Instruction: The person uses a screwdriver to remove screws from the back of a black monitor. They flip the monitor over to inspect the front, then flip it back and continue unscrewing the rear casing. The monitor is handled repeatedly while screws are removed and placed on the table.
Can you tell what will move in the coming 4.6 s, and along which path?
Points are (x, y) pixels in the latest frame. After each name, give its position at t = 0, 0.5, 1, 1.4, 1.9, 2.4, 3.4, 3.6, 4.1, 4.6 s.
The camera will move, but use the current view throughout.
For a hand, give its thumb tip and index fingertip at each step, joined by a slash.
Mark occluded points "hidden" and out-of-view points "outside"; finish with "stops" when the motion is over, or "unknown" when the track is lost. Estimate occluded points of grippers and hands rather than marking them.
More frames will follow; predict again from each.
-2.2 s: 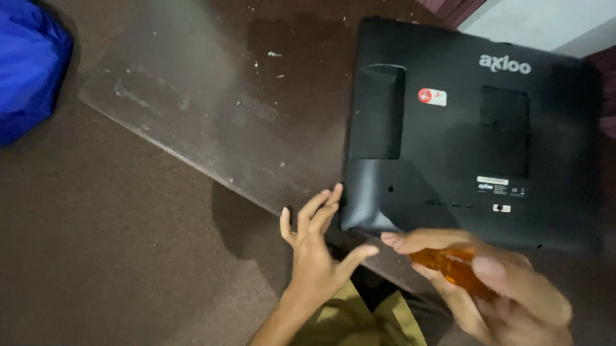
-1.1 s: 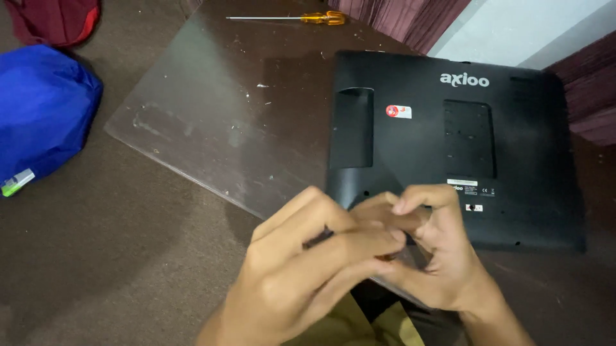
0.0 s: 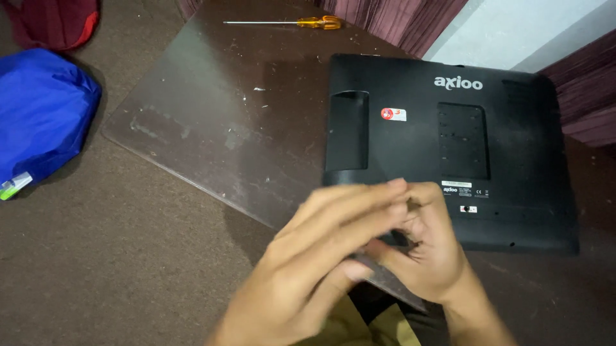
long screwdriver with orange handle: hidden hidden hidden hidden (354, 246) (353, 236) (356, 230) (356, 231) (365, 217) (399, 222)
left hand: (374, 263)/(402, 213) (354, 258)/(392, 227) (350, 249)/(386, 231) (368, 251)/(387, 225) (379, 257)/(371, 228) (388, 256)/(370, 217) (361, 245)/(375, 199) (391, 246)/(370, 214) (298, 221)/(302, 210) (330, 237)/(321, 220)
right hand: (367, 246)/(391, 209) (363, 246)/(387, 215) (363, 249)/(386, 214) (361, 253)/(384, 219) (351, 263)/(377, 212) (346, 248)/(376, 209) (347, 241)/(352, 223) (353, 227)/(348, 222) (346, 230)/(359, 210) (373, 228)/(387, 208)

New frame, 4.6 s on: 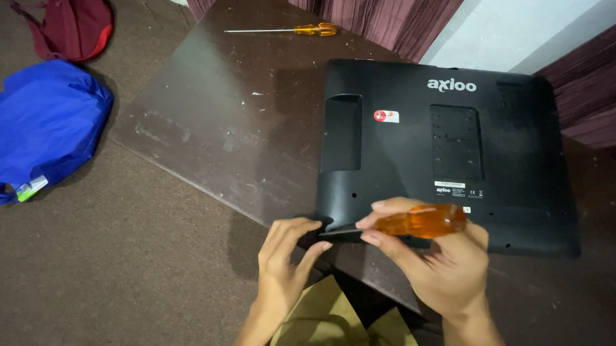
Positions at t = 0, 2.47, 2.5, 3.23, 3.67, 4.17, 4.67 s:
black Axioo monitor: (447, 157) (447, 157) (447, 157) (447, 157) (447, 157) (460, 160) (445, 165)
long screwdriver with orange handle: (390, 226) (556, 323) (557, 328) outside outside (603, 201) outside
left hand: (328, 242)/(318, 224) (278, 226)/(281, 231) (295, 239)/(297, 242) (344, 284)/(352, 279) (348, 290)/(350, 284) (405, 277)/(382, 261) (442, 251)/(387, 202)
right hand: (365, 232)/(378, 212) outside outside/(593, 319) unknown

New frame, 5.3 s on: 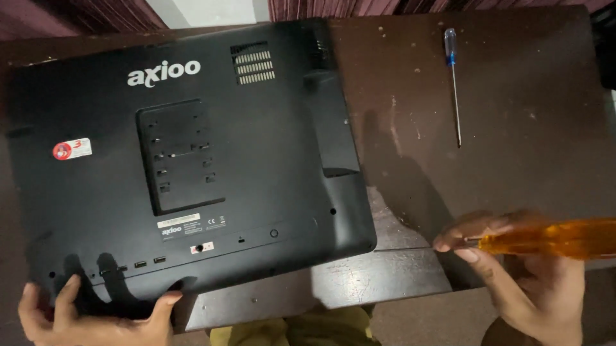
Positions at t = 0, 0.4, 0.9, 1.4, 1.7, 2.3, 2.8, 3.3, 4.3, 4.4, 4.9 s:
black Axioo monitor: (188, 175) (183, 169) (183, 167) (182, 251) stops
long screwdriver with orange handle: (501, 241) (482, 256) (445, 289) (432, 297) (481, 342) (467, 328) (461, 341) outside hidden hidden hidden
left hand: (169, 285)/(62, 281) (172, 285)/(75, 277) (179, 283)/(80, 280) outside/(457, 316) unknown
right hand: (465, 251)/(480, 231) (459, 266)/(473, 240) (448, 310)/(421, 277) (412, 292)/(410, 261) (425, 285)/(431, 285) (420, 334)/(458, 267) outside/(488, 277) (447, 330)/(482, 294) (434, 279)/(470, 261) (444, 307)/(457, 265) (455, 297)/(461, 257)

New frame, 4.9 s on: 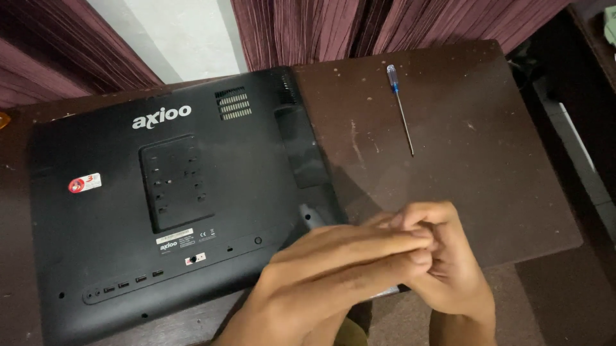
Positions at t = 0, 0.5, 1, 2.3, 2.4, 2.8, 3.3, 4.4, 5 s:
long screwdriver with orange handle: hidden hidden hidden (368, 273) hidden hidden hidden (384, 267) (379, 253)
left hand: outside/(425, 266) (407, 291)/(413, 246) (415, 294)/(416, 241) (413, 288)/(385, 257) (413, 312)/(427, 242) (414, 291)/(418, 239) (394, 285)/(421, 238) outside/(411, 231) (365, 271)/(358, 224)
right hand: (399, 257)/(401, 226) (377, 265)/(400, 221) (378, 268)/(399, 222) (374, 275)/(401, 229) (381, 271)/(409, 216) (371, 265)/(401, 222) (377, 266)/(395, 235) (383, 276)/(384, 236) (367, 267)/(368, 240)

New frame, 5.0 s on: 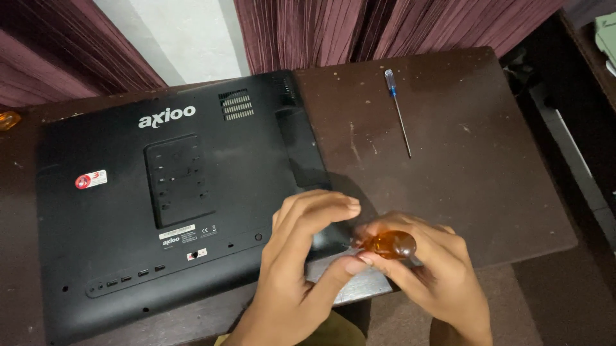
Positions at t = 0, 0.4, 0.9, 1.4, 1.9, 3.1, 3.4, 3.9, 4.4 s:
long screwdriver with orange handle: (375, 244) (377, 242) (387, 260) (388, 261) (371, 250) (360, 266) (360, 267) (358, 269) (353, 269)
left hand: (362, 256)/(355, 213) (348, 250)/(346, 211) (394, 279)/(398, 231) (389, 267)/(397, 240) (381, 257)/(379, 215) (385, 278)/(365, 255) (356, 286)/(386, 267) (351, 277)/(375, 245) (339, 272)/(366, 254)
right hand: (364, 258)/(366, 232) (363, 256)/(362, 234) (366, 261)/(375, 259) (375, 271)/(374, 263) (369, 265)/(359, 249) (351, 273)/(376, 228) (371, 271)/(373, 233) (365, 266)/(372, 237) (367, 265)/(370, 226)

